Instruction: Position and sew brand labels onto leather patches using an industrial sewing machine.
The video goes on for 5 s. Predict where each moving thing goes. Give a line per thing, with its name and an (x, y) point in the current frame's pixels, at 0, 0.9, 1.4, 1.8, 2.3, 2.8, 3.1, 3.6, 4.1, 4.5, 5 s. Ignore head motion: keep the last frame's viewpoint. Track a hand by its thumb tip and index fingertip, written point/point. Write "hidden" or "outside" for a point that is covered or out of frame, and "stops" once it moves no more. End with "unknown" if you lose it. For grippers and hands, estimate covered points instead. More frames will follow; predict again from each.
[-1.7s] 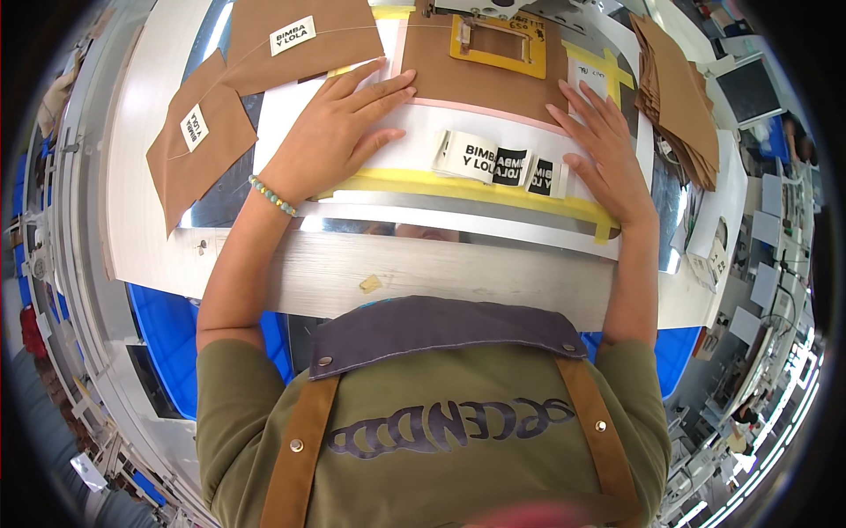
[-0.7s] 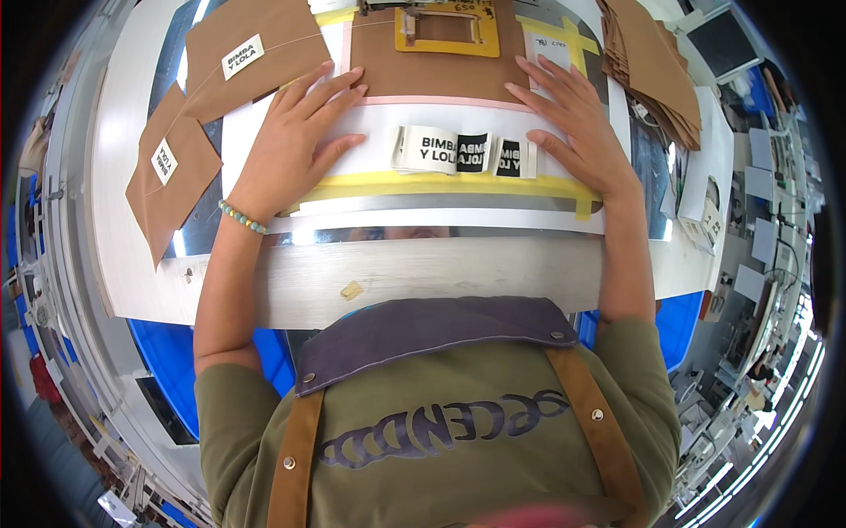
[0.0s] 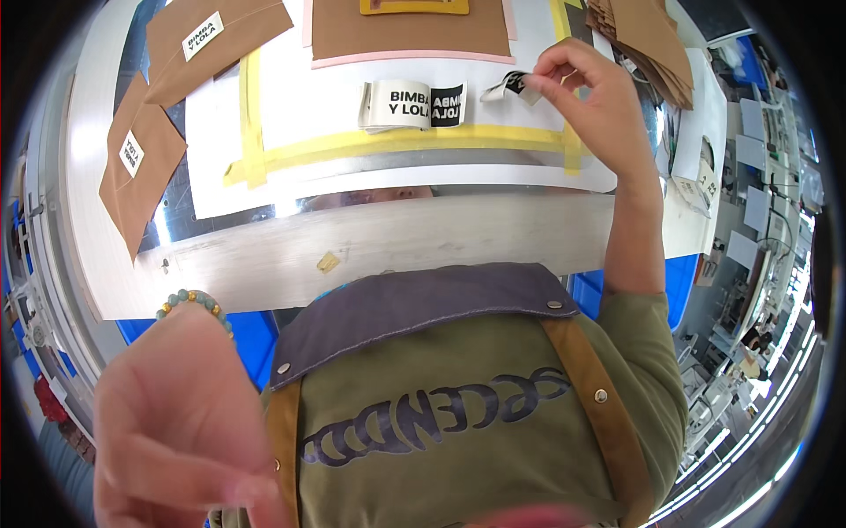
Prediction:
Bimba y Lola label: hidden hidden hidden hidden hidden hidden hidden (386, 100) (389, 103) (452, 82) (418, 7)
stack of Bimba y Lola labels: (398, 104) (398, 104) (417, 102) (423, 104) (406, 102) (392, 95) (400, 89) (377, 110) (369, 115) (395, 100) (395, 100)
left hand: outside outside (371, 114)/(405, 83) (372, 105)/(398, 78) (372, 117)/(388, 79) (352, 94)/(353, 86) (354, 95)/(356, 83) (357, 95)/(352, 91) (350, 91)/(350, 93) (350, 80)/(367, 64) (351, 105)/(368, 61)
right hand: (528, 80)/(538, 76) (519, 117)/(485, 88) (467, 107)/(470, 96) (454, 127)/(464, 107) (422, 103)/(442, 81) (388, 126)/(398, 85) (401, 121)/(394, 74) (400, 110)/(396, 104) (402, 104)/(400, 99) (459, 80)/(448, 65) outside

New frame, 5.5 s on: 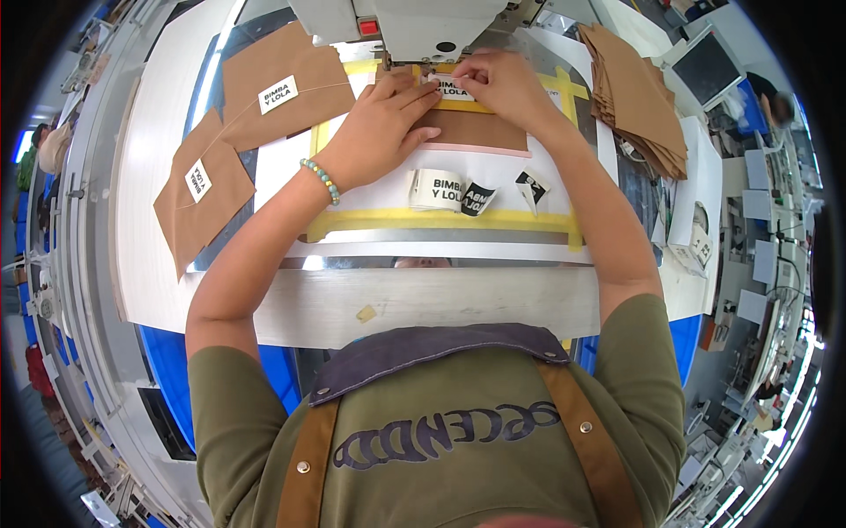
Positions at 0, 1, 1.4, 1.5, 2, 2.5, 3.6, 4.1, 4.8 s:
Bimba y Lola label: (453, 88) (444, 88) (446, 89) (447, 89) (444, 73) (458, 73) stops
left hand: (430, 131)/(438, 93) (394, 124)/(400, 85) (394, 128)/(401, 87) (394, 128)/(401, 88) (368, 122)/(380, 84) (396, 121)/(408, 81) (379, 109)/(398, 85) (373, 102)/(392, 77) (321, 109)/(330, 72)
right hand: (458, 80)/(460, 78) (483, 103)/(443, 90) (480, 107)/(444, 96) (480, 107)/(444, 95) (468, 87)/(438, 74) (553, 74)/(544, 56) (538, 64)/(538, 59) (536, 65)/(524, 59) (446, 113)/(445, 104)

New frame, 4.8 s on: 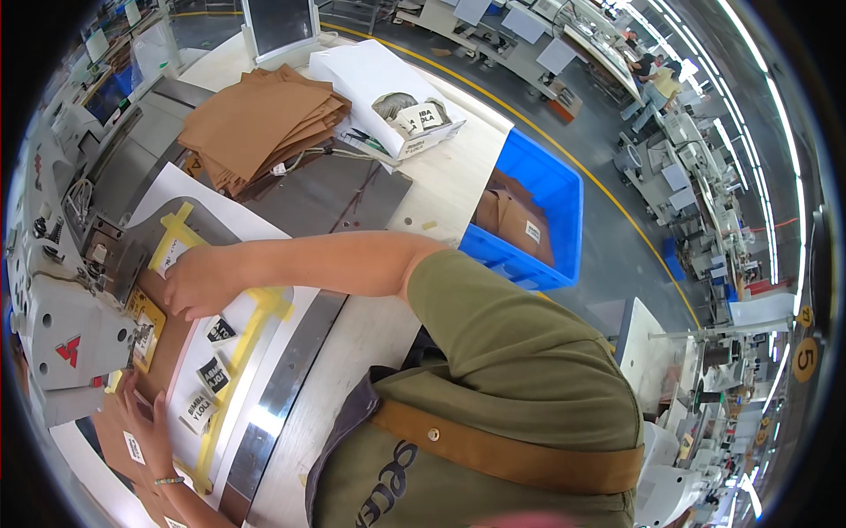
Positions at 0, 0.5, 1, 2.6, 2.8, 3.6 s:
brown leather patch: (156, 337) (166, 335) (148, 386) (132, 437) (132, 437) (126, 407)
brown leather patch: hidden hidden hidden (253, 145) (235, 141) (193, 233)
Bimba y Lola label: (143, 333) (155, 326) (163, 361) (132, 441) (132, 441) (126, 412)
left hand: (156, 399)/(132, 374) (161, 389)/(140, 363) (158, 401)/(154, 403) unknown
right hand: (189, 320)/(185, 312) (211, 314)/(212, 305) (213, 309)/(213, 304) (255, 199)/(249, 193) (255, 147)/(239, 145) (218, 267)/(201, 280)

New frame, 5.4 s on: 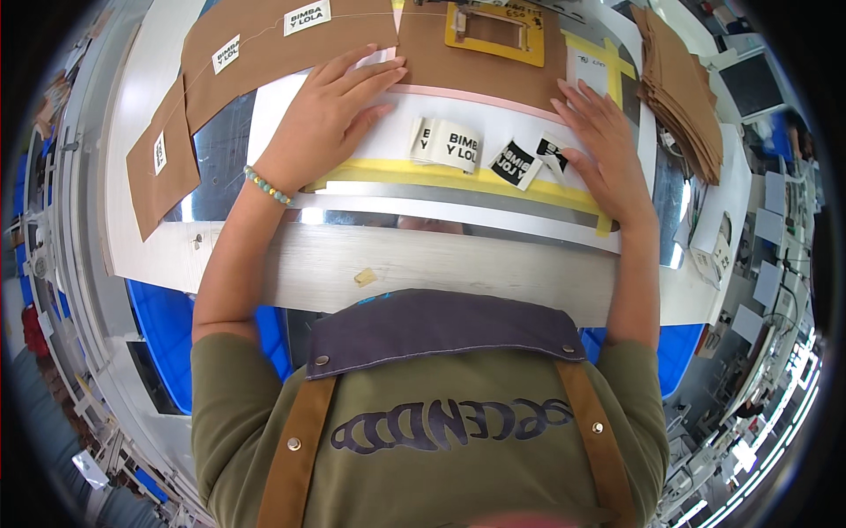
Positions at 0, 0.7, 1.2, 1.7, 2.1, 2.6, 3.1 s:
Bimba y Lola label: (551, 154) (551, 154) (551, 154) (551, 154) (549, 148) (498, 45) (492, 37)
right hand: (559, 148)/(554, 100) (561, 151)/(554, 104) (557, 147)/(552, 101) (570, 139)/(561, 102) (553, 167)/(546, 145) (509, 41)/(504, 29) (508, 36)/(510, 27)

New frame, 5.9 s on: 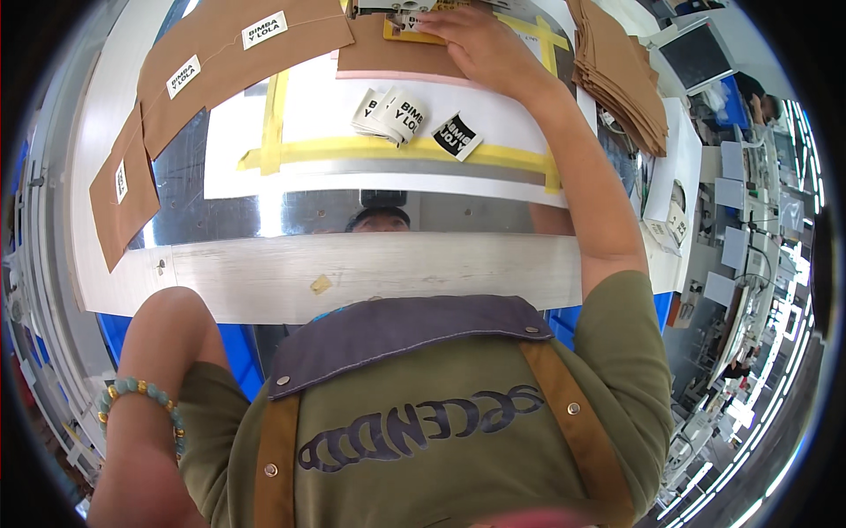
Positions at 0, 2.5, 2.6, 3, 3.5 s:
Bimba y Lola label: (415, 21) (390, 40) stops
right hand: (452, 48)/(426, 29) (525, 72)/(512, 57) stops

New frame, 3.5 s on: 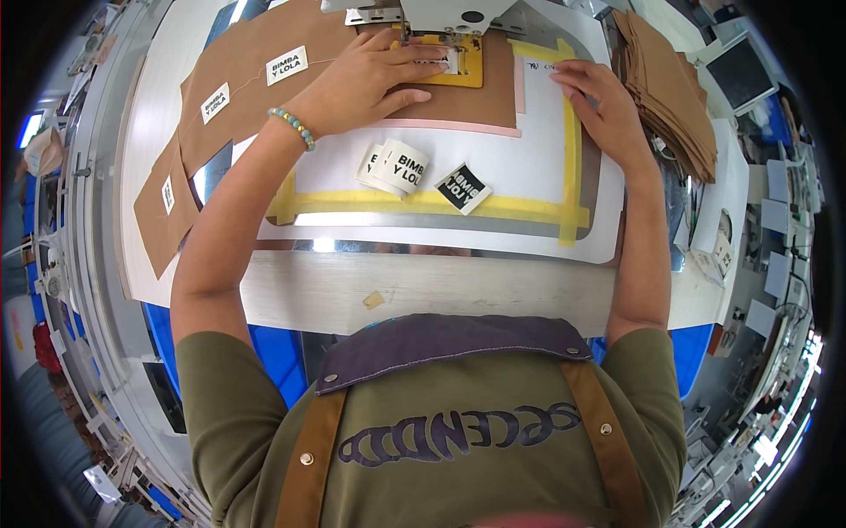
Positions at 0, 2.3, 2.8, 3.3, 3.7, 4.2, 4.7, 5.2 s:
brown leather patch with label: (214, 103) (214, 103) (214, 103) (214, 103) (214, 103) (214, 103) (186, 114) (180, 139)
brown leather patch: (287, 63) (287, 63) (287, 63) (287, 63) (287, 63) (287, 63) (219, 74) (205, 99)
brown leather patch: (442, 79) (442, 79) (442, 79) (442, 79) (442, 79) (473, 63) (279, 64) (296, 70)
Bimba y Lola label: (434, 61) (434, 61) (434, 61) (434, 61) (434, 61) (472, 55) (273, 78) (287, 69)
Bimba y Lola label: (286, 65) (286, 65) (286, 65) (286, 65) (286, 65) (286, 65) (215, 90) (212, 100)
right hand: (570, 91)/(556, 77) (611, 124)/(600, 108) (609, 127)/(599, 114) (606, 130)/(596, 118) (593, 143)/(579, 117) (576, 142)/(563, 119) (663, 115)/(660, 97) (671, 95)/(670, 92)

